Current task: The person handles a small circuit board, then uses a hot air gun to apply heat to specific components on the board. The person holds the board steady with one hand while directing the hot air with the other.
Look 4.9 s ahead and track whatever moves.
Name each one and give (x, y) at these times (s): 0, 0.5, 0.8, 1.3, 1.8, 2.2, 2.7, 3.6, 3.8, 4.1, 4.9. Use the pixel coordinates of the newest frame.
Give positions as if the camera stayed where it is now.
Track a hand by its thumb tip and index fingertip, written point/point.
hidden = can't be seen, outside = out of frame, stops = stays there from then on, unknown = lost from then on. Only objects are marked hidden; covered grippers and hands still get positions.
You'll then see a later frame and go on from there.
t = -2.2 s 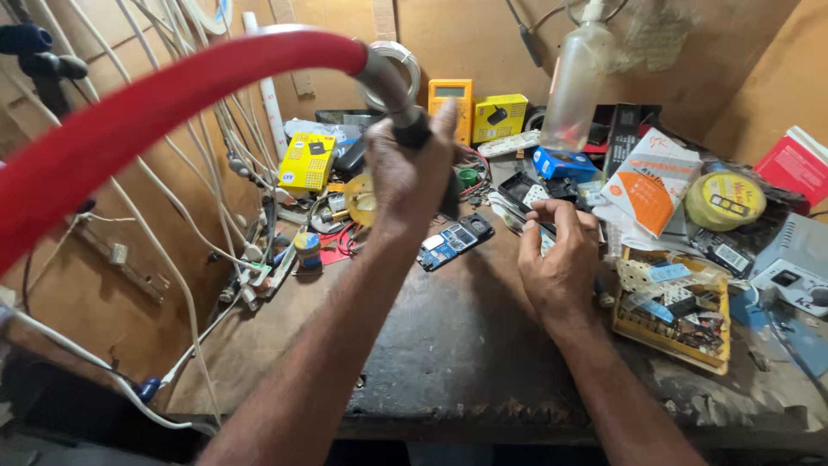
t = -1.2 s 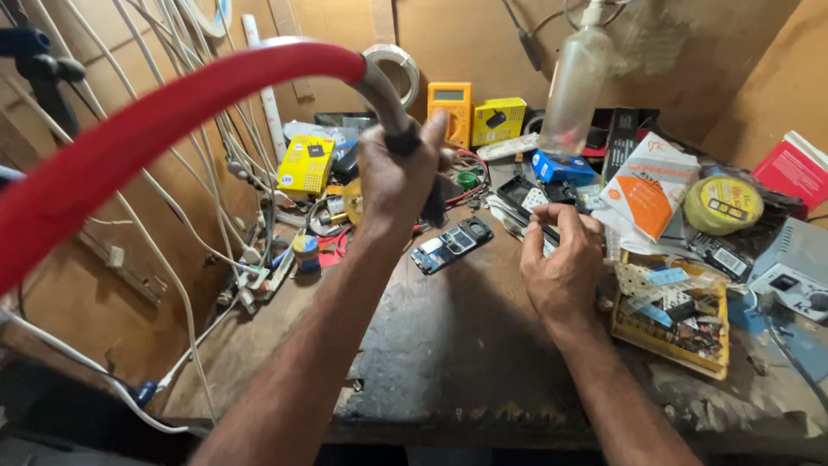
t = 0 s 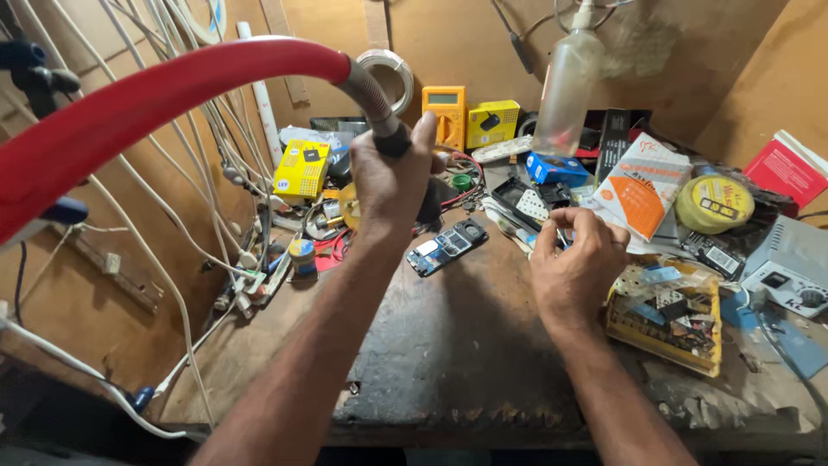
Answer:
hot air gun with red hose: (393, 142) (412, 149) (417, 150) (415, 146) (407, 142) (411, 144) (403, 140) (403, 141) (409, 143) (411, 140) (415, 140)
right hand: (549, 222)/(555, 218) (546, 223)/(552, 219) (542, 224)/(546, 218) (527, 225)/(535, 187) (518, 224)/(528, 192) (520, 223)/(535, 193) (522, 224)/(538, 194) stops

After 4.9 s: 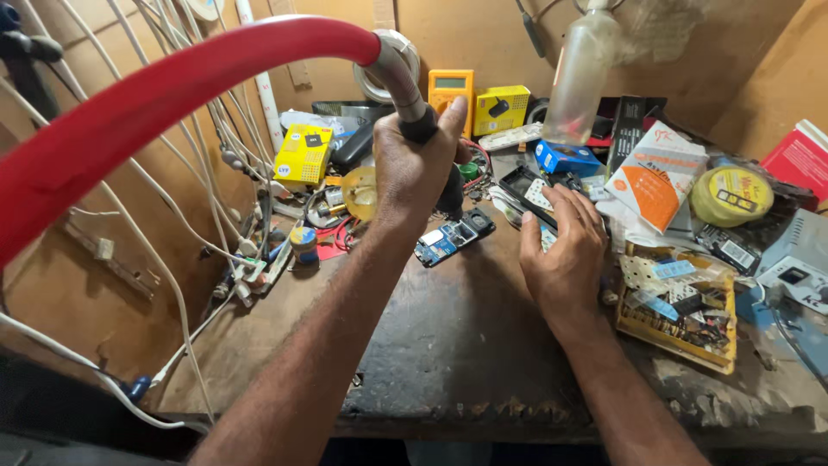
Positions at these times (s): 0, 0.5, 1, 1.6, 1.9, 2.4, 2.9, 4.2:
hot air gun with red hose: (419, 127) (423, 130) (431, 128) (440, 130) (428, 122) (422, 129) (414, 123) (421, 111)
left hand: (461, 101)/(457, 139) (466, 106)/(455, 149) (476, 105)/(470, 143) (486, 108)/(475, 147) (480, 104)/(477, 142) (467, 103)/(463, 142) (453, 96)/(449, 132) (460, 93)/(458, 125)

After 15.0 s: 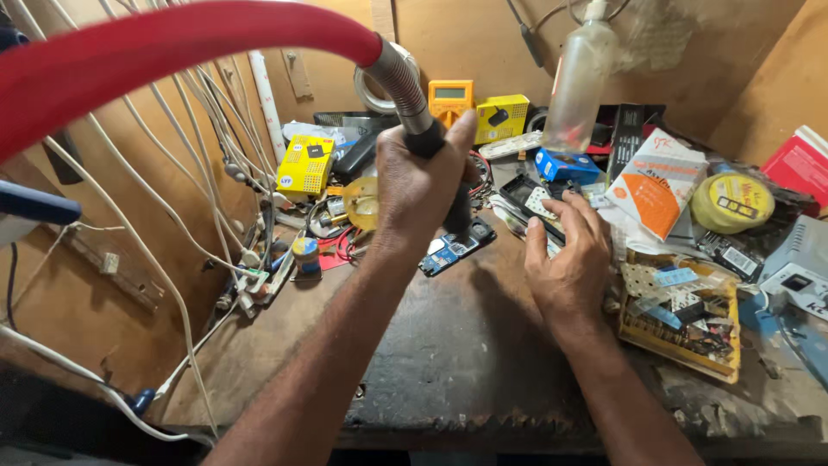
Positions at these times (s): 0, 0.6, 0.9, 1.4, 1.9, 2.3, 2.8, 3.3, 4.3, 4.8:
hot air gun with red hose: (426, 140) (423, 135) (411, 130) (421, 137) (445, 196) (464, 295) (489, 295) outside outside outside
left hand: (466, 114)/(465, 151) (457, 109)/(457, 142) (453, 103)/(457, 130) (456, 105)/(454, 145) (497, 151)/(482, 187) (507, 281)/(496, 251) (454, 465)/(418, 386) outside outside outside
right hand: (537, 224)/(550, 204) (537, 224)/(550, 204) (537, 223)/(548, 203) (537, 224)/(550, 204) (541, 237)/(524, 238) (522, 269)/(499, 270) (493, 306)/(459, 313) outside outside outside

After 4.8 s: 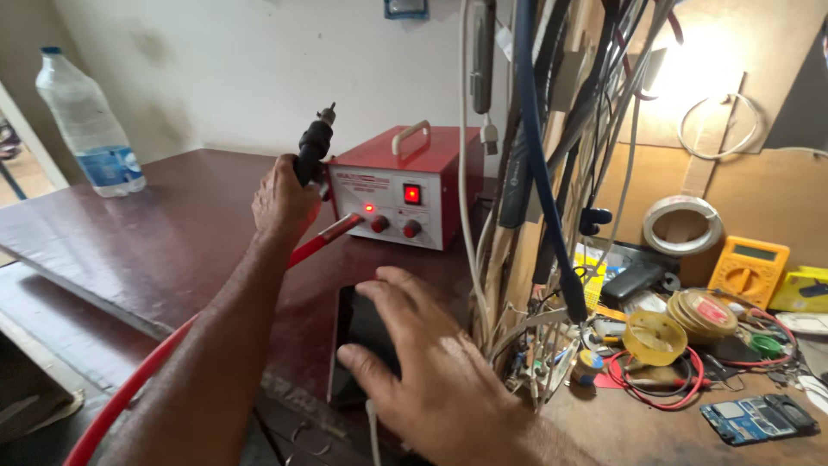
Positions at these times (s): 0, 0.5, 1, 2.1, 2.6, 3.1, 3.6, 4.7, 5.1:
hot air gun with red hose: (308, 158) (320, 168) (328, 197) hidden hidden hidden hidden hidden hidden
small blue phone circuit board: (759, 419) (759, 419) (759, 419) (759, 419) (731, 420) (737, 432) stops
left hand: (320, 175)/(299, 149) (320, 202)/(312, 147) (313, 224)/(256, 174) (758, 400)/(765, 381) (739, 448)/(721, 389) (759, 463)/(728, 389) outside/(721, 396) (748, 457)/(714, 397) (734, 442)/(697, 415)
right hand: (349, 352)/(373, 287) (333, 370)/(351, 305) (334, 418)/(357, 295) (824, 420)/outside (790, 429)/(784, 407) outside/(758, 415) outside/(786, 415) outside outside

